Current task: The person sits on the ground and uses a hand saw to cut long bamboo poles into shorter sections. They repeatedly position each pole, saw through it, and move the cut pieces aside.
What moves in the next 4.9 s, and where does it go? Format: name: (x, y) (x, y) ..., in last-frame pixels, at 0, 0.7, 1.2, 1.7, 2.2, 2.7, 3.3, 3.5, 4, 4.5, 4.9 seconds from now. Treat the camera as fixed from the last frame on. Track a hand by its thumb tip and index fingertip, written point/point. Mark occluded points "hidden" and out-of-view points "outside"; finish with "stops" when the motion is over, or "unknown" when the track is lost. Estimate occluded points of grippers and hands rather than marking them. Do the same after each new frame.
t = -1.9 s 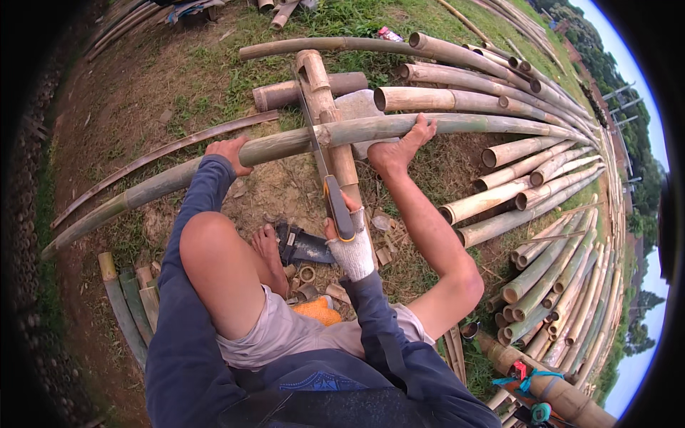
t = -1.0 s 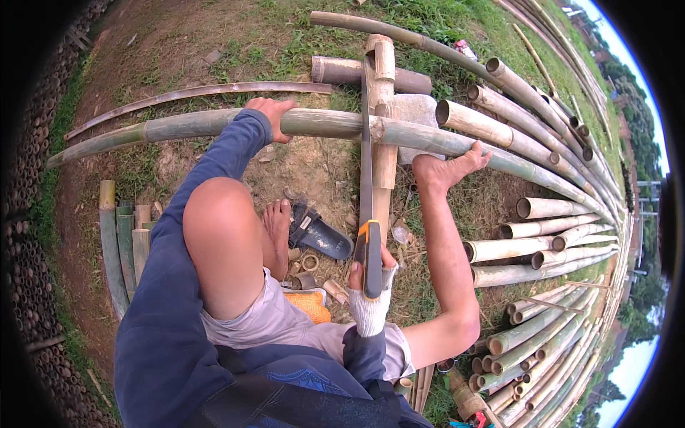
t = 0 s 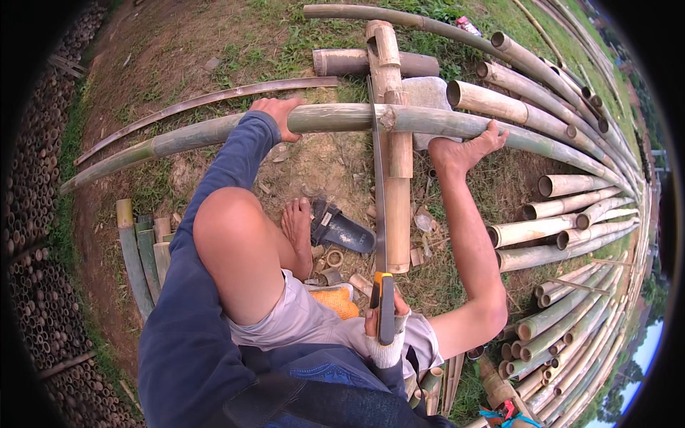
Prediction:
hand saw with yellow and black handle: (382, 246) (387, 245) (380, 251) (379, 205) (379, 155) (380, 130) (379, 148) (379, 229) (377, 204) (374, 164) (380, 188)
long green bamboo pole: (423, 120) (427, 120) (422, 122) (416, 124) (424, 127) (430, 121) (432, 123) (437, 123) (446, 124) stops
left hand: (296, 136)/(299, 103) (294, 136)/(298, 105) (296, 136)/(300, 103) (297, 137)/(301, 105) (296, 135)/(301, 102) (347, 133)/(351, 98) (353, 130)/(354, 103) stops
right hand: (372, 301)/(393, 280) (371, 304)/(396, 283) (376, 308)/(396, 288) (376, 255)/(393, 235) (373, 205)/(386, 185) (370, 182)/(385, 161) (368, 201)/(383, 180) (369, 274)/(388, 254) (363, 244)/(381, 222) (359, 207)/(376, 184) (365, 228)/(382, 205)

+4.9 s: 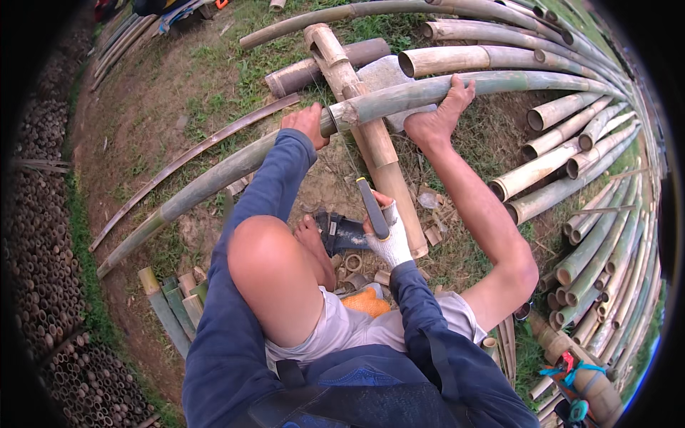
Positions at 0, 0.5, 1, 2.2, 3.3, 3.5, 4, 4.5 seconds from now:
hand saw with yellow and black handle: (363, 184) (377, 223) (364, 202) hidden hidden hidden (358, 210) (358, 210)
long green bamboo pole: (401, 97) (400, 96) (487, 81) stops
green bamboo section: hidden hidden (218, 189) (194, 225) (236, 381) (226, 390) (186, 345) (186, 345)
left hand: (325, 136)/(314, 109) (325, 136)/(316, 107) (329, 156)/(323, 125) (154, 233)/(167, 219) (248, 406)/(263, 403) (244, 401)/(244, 411) (201, 335)/(191, 336) (299, 166)/(290, 138)
right hand: (368, 225)/(376, 198) (382, 257)/(388, 234) (370, 270)/(376, 242) (373, 116)/(422, 93) (157, 249)/(160, 231) (180, 208)/(184, 195) (450, 174)/(437, 149) (408, 240)/(403, 226)

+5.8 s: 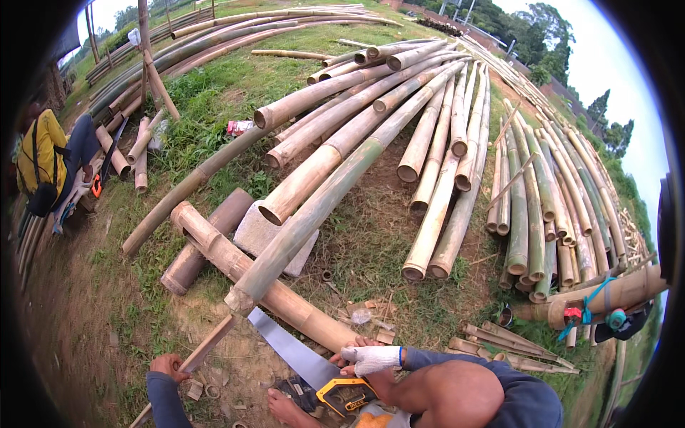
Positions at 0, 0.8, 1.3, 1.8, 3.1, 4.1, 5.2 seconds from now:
long green bamboo pole: (348, 171) (348, 171) (348, 171) (348, 171) (333, 190) (335, 199) (310, 243)
split bamboo strip: (198, 355) (334, 289) (325, 279) (305, 260) (329, 224) (334, 231) (316, 268)
left hand: (188, 378)/(178, 366) (266, 395)/(236, 363) (300, 349)/(283, 325) (247, 366)/(226, 354) (259, 300)/(242, 281) (213, 320)/(227, 324) (199, 406)/(172, 377)
right hand: (339, 376)/(333, 359) (348, 286)/(339, 287) (330, 291)/(319, 280) (370, 164)/(370, 169) (363, 170)/(366, 165) (389, 167)/(366, 166) (343, 215)/(333, 215)

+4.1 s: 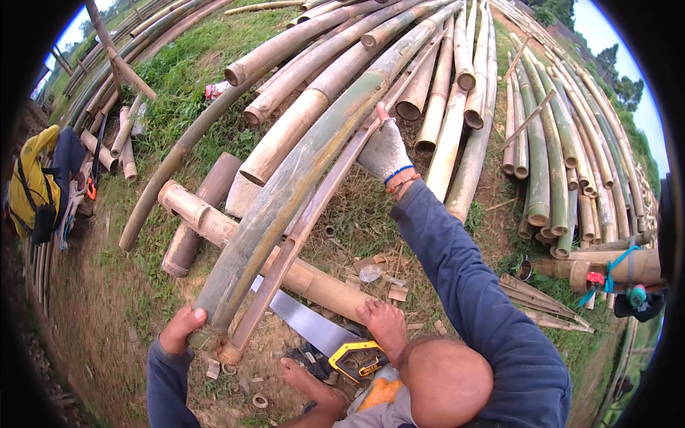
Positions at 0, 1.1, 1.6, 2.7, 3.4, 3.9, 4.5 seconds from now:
long green bamboo pole: (321, 150) (299, 206) (298, 188) (263, 312) (232, 312) (220, 302) (238, 284)
split bamboo strip: (332, 182) (316, 226) (318, 216) (302, 322) (333, 289) (336, 300) (284, 348)
left hand: (202, 311)/(223, 307) (213, 391)/(185, 365) (268, 289)/(240, 260) (229, 413)/(192, 382) (229, 362)/(199, 342) (211, 362)/(180, 348) (281, 393)/(258, 378)
right hand: (384, 105)/(357, 107) (336, 165)/(327, 166) (349, 159)/(331, 162) (333, 232)/(318, 233) (368, 241)/(346, 226) (361, 246)/(343, 248) (313, 325)/(275, 325)

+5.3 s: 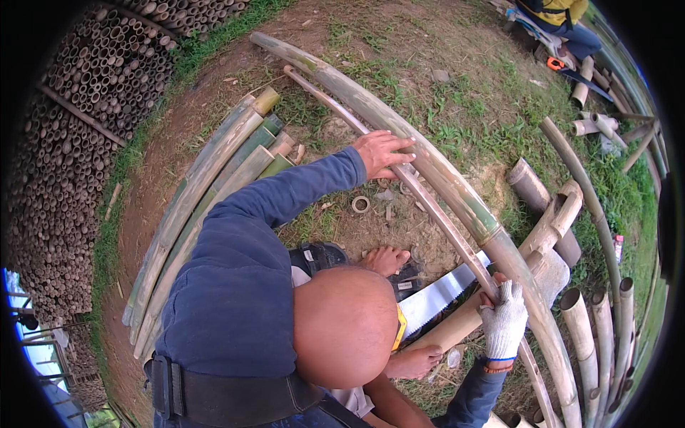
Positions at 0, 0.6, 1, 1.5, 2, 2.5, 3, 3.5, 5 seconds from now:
hand saw with yellow and black handle: (433, 300) (433, 300) (433, 300) (433, 300) (433, 300) (433, 300) (433, 300) (436, 299) outside
long green bamboo pole: (471, 209) (471, 198) (471, 196) (473, 198) (466, 209) (477, 225) (539, 295) (517, 254) (538, 281)
split bamboo strip: (444, 225) (446, 220) (444, 218) (435, 185) (418, 137) (413, 146) (405, 127) (413, 115) (431, 124)
left hand: (394, 186)/(422, 156) (395, 179)/(440, 160) (392, 176)/(440, 158) (373, 132)/(415, 125) (358, 105)/(381, 90) (342, 99)/(368, 84) (445, 199)/(485, 172) (456, 197)/(484, 168) (453, 186)/(482, 161)
right hand: (484, 297)/(496, 278) (500, 349)/(525, 312) (501, 330)/(517, 311) (505, 290)/(520, 261) (492, 237)/(507, 215) (472, 214)/(490, 198) (475, 209)/(500, 192) (407, 314)/(417, 305) outside

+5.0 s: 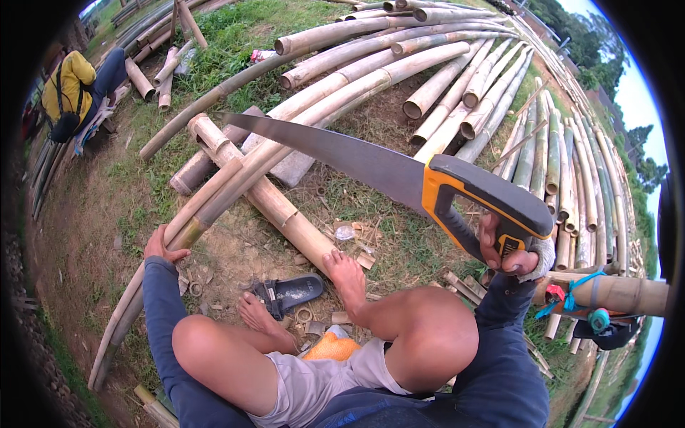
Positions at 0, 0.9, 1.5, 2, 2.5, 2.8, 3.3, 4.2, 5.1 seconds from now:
hand saw with yellow and black handle: (401, 180) (285, 202) (261, 185) (263, 188) (229, 206) (237, 199) (252, 205) (262, 225) (259, 221)
long green bamboo pole: (262, 160) (249, 184) (244, 188) (246, 184) (237, 196) (238, 191) (240, 196) (259, 178) (264, 179)
split bamboo strip: (158, 255) (157, 269) (157, 267) (139, 262) (139, 262) (139, 262) (141, 260) (151, 275) (149, 281)
left hand: (187, 255)/(167, 226) (192, 257)/(171, 231) (194, 255)/(173, 230) (233, 214)/(211, 183) (236, 225)/(215, 197) (235, 225)/(216, 193) (207, 192)/(196, 183) (232, 187)/(222, 197) (237, 188)/(227, 200)
right hand: (498, 274)/(481, 210) (320, 259)/(324, 236) (292, 242)/(297, 221) (294, 245)/(293, 222) (266, 242)/(271, 232) (271, 228)/(274, 218) (290, 249)/(294, 231) (296, 272)/(295, 252) (292, 264)/(291, 245)

